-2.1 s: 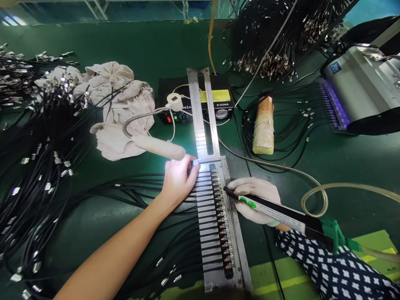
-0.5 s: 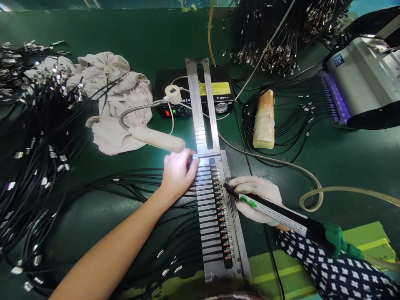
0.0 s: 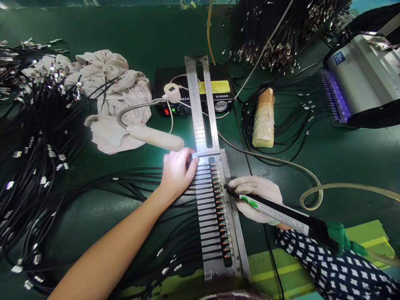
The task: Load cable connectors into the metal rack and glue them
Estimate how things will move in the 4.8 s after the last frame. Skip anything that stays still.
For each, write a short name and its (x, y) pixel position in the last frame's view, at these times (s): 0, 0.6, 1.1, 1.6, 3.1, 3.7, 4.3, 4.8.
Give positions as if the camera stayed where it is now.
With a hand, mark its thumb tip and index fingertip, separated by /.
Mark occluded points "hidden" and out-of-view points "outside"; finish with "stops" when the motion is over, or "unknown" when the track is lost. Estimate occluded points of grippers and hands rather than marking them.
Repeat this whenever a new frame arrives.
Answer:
black and green glue dispenser pen: (292, 219) (293, 219) (291, 217) (300, 230) (296, 226) (294, 224) (297, 236) (298, 235)
right hand: (236, 202)/(237, 195) (237, 202)/(236, 195) (236, 198)/(236, 193) (240, 207)/(240, 200) (237, 207)/(237, 200) (237, 204)/(238, 199) (239, 213)/(238, 206) (239, 213)/(238, 207)

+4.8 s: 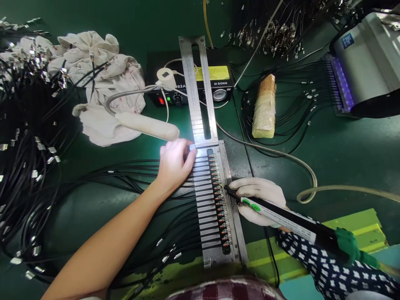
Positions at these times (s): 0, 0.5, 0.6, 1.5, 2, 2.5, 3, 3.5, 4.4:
black and green glue dispenser pen: (298, 224) (298, 224) (298, 225) (307, 232) (300, 232) (302, 231) (303, 233) (302, 230) (304, 246)
right hand: (238, 204)/(237, 198) (239, 205)/(238, 199) (239, 204)/(237, 198) (242, 204)/(241, 198) (239, 210)/(239, 203) (240, 209)/(240, 204) (241, 211)/(240, 206) (240, 209)/(239, 203) (239, 220)/(240, 212)

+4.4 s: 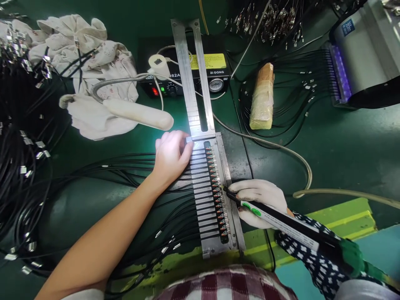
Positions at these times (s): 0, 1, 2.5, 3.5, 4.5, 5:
black and green glue dispenser pen: (300, 232) (302, 231) (303, 242) (306, 243) (315, 256) (307, 249)
right hand: (237, 209)/(237, 202) (239, 209)/(239, 203) (239, 216)/(238, 208) (241, 216)/(239, 211) (245, 225)/(243, 217) (242, 221)/(240, 215)

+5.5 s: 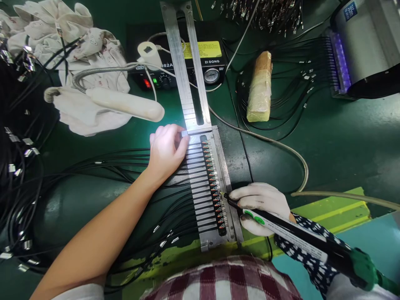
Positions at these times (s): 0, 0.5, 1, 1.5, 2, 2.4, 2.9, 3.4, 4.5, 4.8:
black and green glue dispenser pen: (307, 240) (307, 240) (304, 236) (313, 254) (309, 252) (311, 253) (310, 253) (311, 251) (311, 263) (311, 262)
right hand: (239, 219)/(238, 209) (240, 216)/(239, 210) (239, 212)/(237, 206) (243, 224)/(242, 218) (240, 223)/(238, 214) (241, 225)/(240, 217) (242, 225)/(240, 217) (242, 225)/(239, 217) (242, 231)/(240, 223) (241, 231)/(239, 221)

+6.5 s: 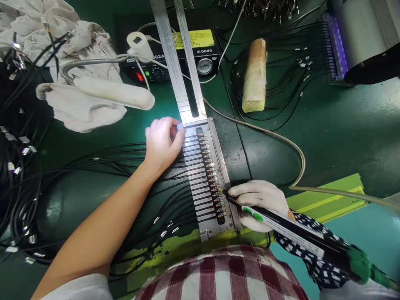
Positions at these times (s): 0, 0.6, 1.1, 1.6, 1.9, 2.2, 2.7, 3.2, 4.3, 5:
black and green glue dispenser pen: (304, 238) (307, 248) (310, 251) (309, 250) (310, 249) (307, 245) (315, 264) (310, 259) (312, 260) (311, 257)
right hand: (239, 215)/(237, 206) (238, 220)/(237, 213) (242, 225)/(239, 216) (241, 225)/(238, 216) (242, 223)/(239, 216) (240, 220)/(237, 213) (248, 233)/(243, 222) (243, 231)/(240, 221) (246, 234)/(241, 224) (245, 230)/(240, 221)

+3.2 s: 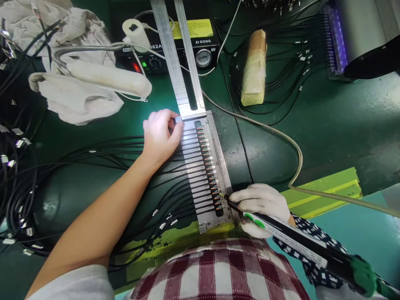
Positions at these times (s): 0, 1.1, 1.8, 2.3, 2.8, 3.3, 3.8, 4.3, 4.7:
black and green glue dispenser pen: (306, 245) (308, 247) (307, 243) (309, 259) (310, 258) (312, 261) (309, 257) (317, 269) (312, 265)
right hand: (241, 221)/(238, 212) (244, 224)/(239, 214) (244, 219)/(239, 211) (244, 229)/(240, 220) (245, 229)/(241, 220) (245, 230)/(242, 223) (245, 229)/(241, 220) (250, 238)/(244, 227) (245, 235)/(242, 225)

